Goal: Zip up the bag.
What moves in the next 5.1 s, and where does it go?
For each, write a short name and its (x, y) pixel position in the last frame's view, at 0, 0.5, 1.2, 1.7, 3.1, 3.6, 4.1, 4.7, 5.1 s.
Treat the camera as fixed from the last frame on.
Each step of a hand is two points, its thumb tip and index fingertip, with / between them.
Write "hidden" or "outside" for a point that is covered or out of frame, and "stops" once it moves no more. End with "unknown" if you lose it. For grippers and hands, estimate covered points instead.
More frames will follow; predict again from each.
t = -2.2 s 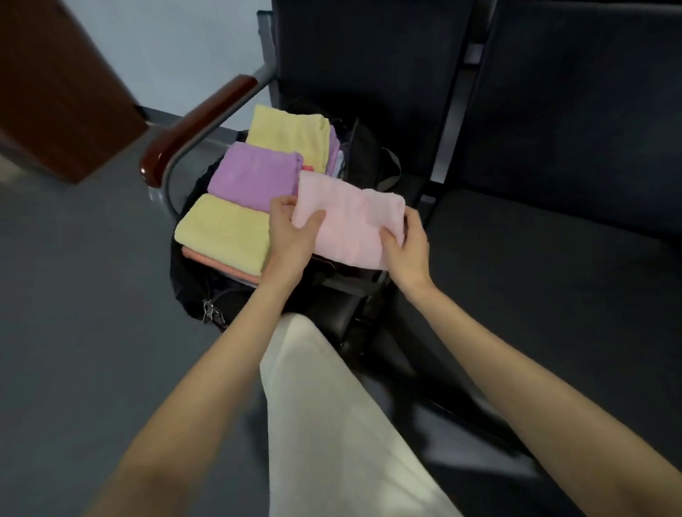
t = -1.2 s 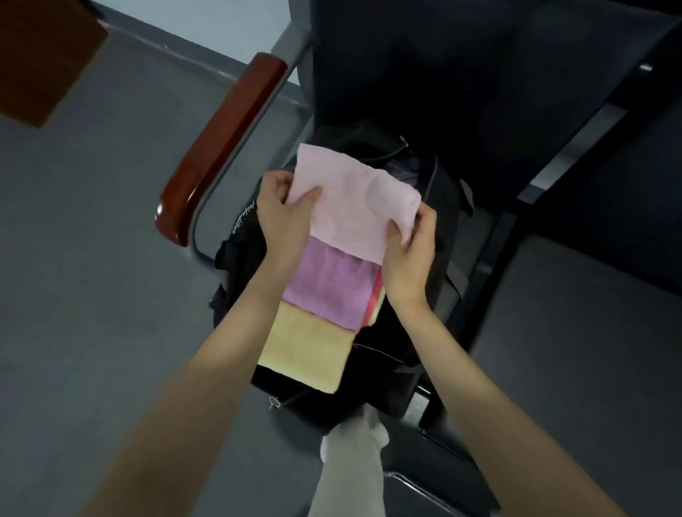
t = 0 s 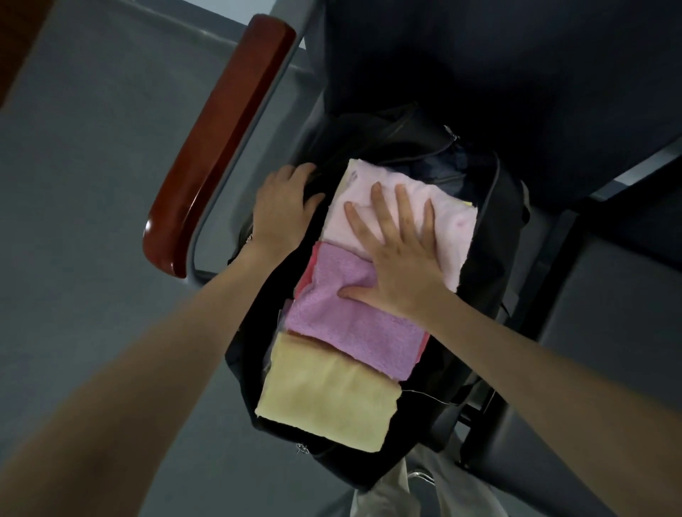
pink towel: (400, 222) (401, 219) (420, 227) stops
black duffel bag: (373, 298) (365, 294) (360, 302) (361, 302) (373, 289) (373, 273) (371, 269) (371, 279) (369, 285)
left hand: (318, 194)/(310, 171) (279, 152)/(279, 182) (287, 156)/(295, 169) (300, 256)/(282, 256) (346, 294)/(345, 318) (357, 398)/(353, 307) (357, 389)/(355, 307) (359, 388)/(361, 307) (337, 411)/(357, 397)
right hand: (339, 290)/(352, 202) (336, 288)/(349, 203) (332, 202)/(322, 188) (339, 194)/(331, 170) (410, 392)/(396, 376) (438, 346)/(419, 309) (444, 360)/(441, 345) (445, 437)/(438, 427) (383, 379)/(381, 362)

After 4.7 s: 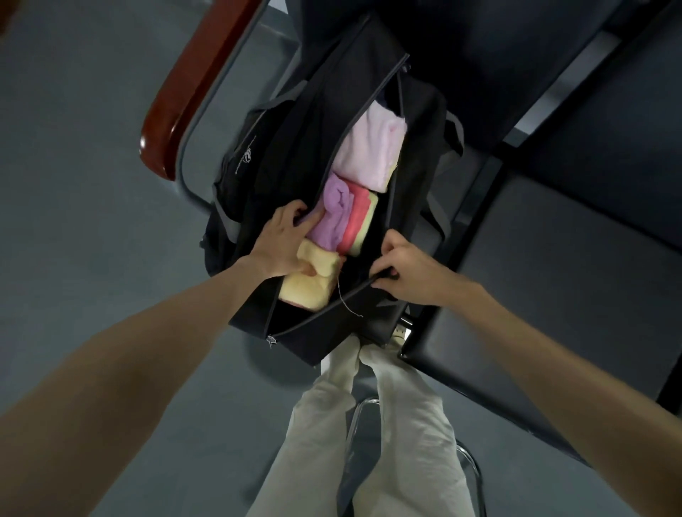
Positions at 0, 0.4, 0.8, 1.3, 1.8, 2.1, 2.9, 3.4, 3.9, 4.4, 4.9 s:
black duffel bag: (332, 197) (322, 192) (320, 191) (328, 191) (325, 187) (330, 185) (340, 186) (348, 202) (346, 199) (344, 187) (346, 192)
left hand: (315, 270)/(319, 204) (291, 255)/(308, 254) (321, 263)/(314, 260) (339, 271)/(330, 264) (298, 249)/(283, 250) (322, 192)/(315, 186) (354, 104)/(349, 100) (415, 22)/(406, 30) (418, 18)/(420, 17) (394, 13)/(395, 24) (380, 38)/(388, 42)
right hand: (373, 285)/(369, 281) (327, 234)/(327, 225) (356, 224)/(373, 221) (426, 157)/(445, 118) (359, 111)/(358, 98) (371, 95)/(370, 92) (430, 52)/(432, 60) (436, 45)/(435, 59) (433, 47)/(433, 58) (432, 34)/(423, 58) (400, 44)/(402, 60)

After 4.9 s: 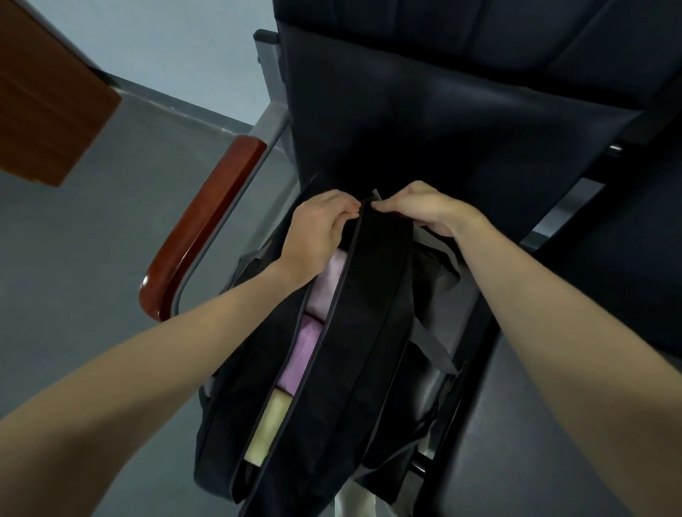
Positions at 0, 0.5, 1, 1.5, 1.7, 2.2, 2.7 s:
black duffel bag: (322, 354) (325, 354) (321, 353) (309, 358) (301, 355) (288, 350) (292, 349)
left hand: (346, 209)/(355, 211) (350, 216)/(358, 216) (328, 273)/(335, 276) (276, 376)/(288, 375) (254, 421)/(265, 419) outside outside
right hand: (369, 207)/(375, 216) (376, 205)/(376, 212) (387, 200)/(387, 205) (343, 312)/(388, 312) (302, 359)/(334, 362) (263, 403)/(264, 429) (277, 422)/(282, 426)

